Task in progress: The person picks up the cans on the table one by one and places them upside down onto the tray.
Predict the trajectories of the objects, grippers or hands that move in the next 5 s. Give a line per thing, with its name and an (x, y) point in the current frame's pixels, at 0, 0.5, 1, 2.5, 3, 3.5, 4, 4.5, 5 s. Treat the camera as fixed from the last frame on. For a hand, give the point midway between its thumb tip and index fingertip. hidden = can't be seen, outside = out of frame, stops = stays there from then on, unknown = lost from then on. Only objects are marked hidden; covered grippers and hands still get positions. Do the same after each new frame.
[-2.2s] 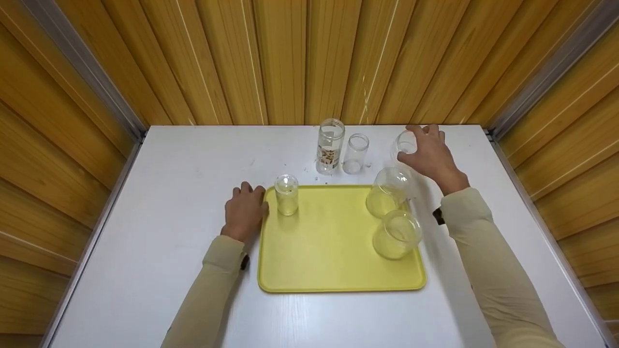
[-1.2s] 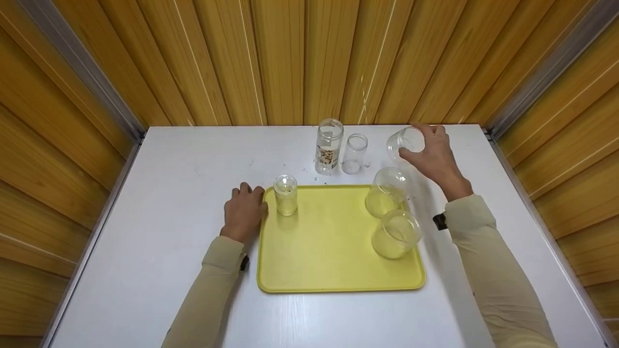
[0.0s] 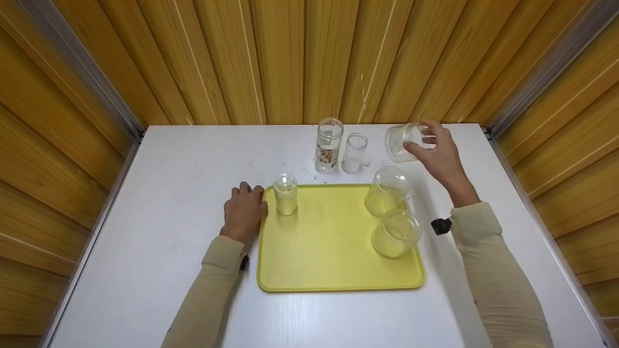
short wide clear jar: (405, 142) (402, 141) (398, 142) (388, 154) (386, 157) (385, 157) (383, 158) stops
left hand: (268, 199) (268, 199) (268, 199) (268, 199) (262, 178) (271, 165) (290, 164) (314, 164) (338, 164)
right hand: (417, 134) (416, 132) (414, 133) (405, 146) (404, 149) (403, 150) (401, 150) stops

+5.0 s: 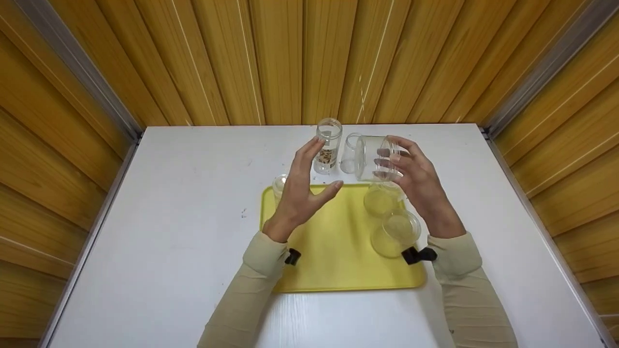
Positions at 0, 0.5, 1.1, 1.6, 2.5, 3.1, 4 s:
short wide clear jar: (378, 159) (377, 159) (373, 161) (372, 163) (373, 163) (369, 164) (346, 167)
left hand: (337, 164) (351, 162) (368, 155) (372, 155) (374, 157) (368, 158) (348, 161)
right hand: (396, 150) (395, 151) (392, 153) (391, 154) (391, 156) (397, 155) (405, 158)

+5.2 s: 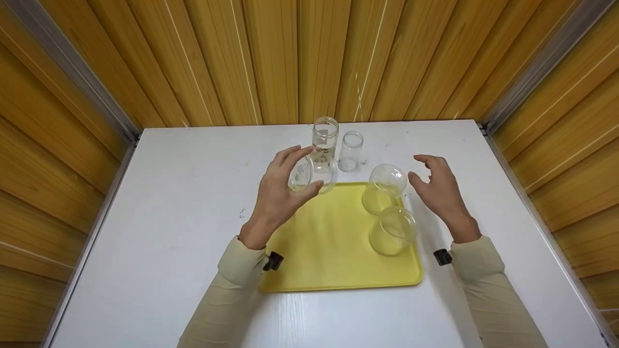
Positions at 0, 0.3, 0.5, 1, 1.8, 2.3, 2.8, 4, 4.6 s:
short wide clear jar: (314, 173) (310, 176) (307, 179) (301, 188) (298, 203) (296, 208) (292, 213) (290, 223) (288, 229)
left hand: (322, 168) (318, 171) (316, 174) (312, 182) (314, 197) (314, 205) (315, 211) (312, 222) (309, 228)
right hand: (418, 168) (419, 172) (418, 174) (419, 179) (413, 190) (410, 195) (408, 197) (406, 205) (406, 205)

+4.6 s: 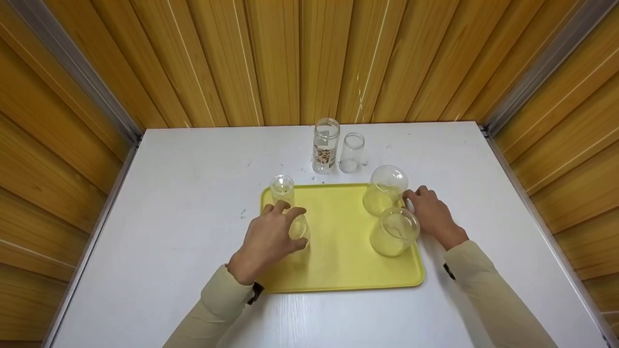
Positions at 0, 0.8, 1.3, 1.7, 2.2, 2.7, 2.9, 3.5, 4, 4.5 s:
left hand: (310, 228) (307, 235) (303, 236) (302, 237) (300, 238) (301, 239) (302, 238) (305, 236) (314, 230) (326, 216)

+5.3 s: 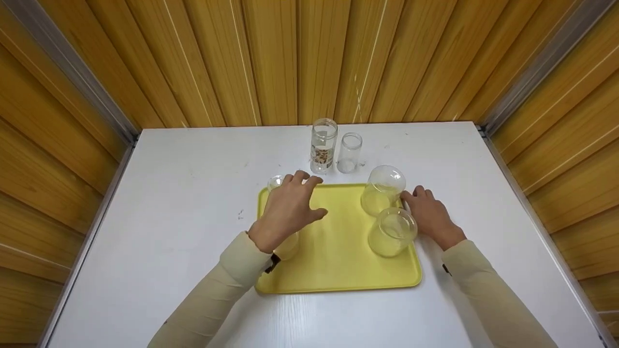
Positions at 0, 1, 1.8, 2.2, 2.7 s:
left hand: (329, 200) (324, 173) (325, 157) (327, 148) (327, 143)

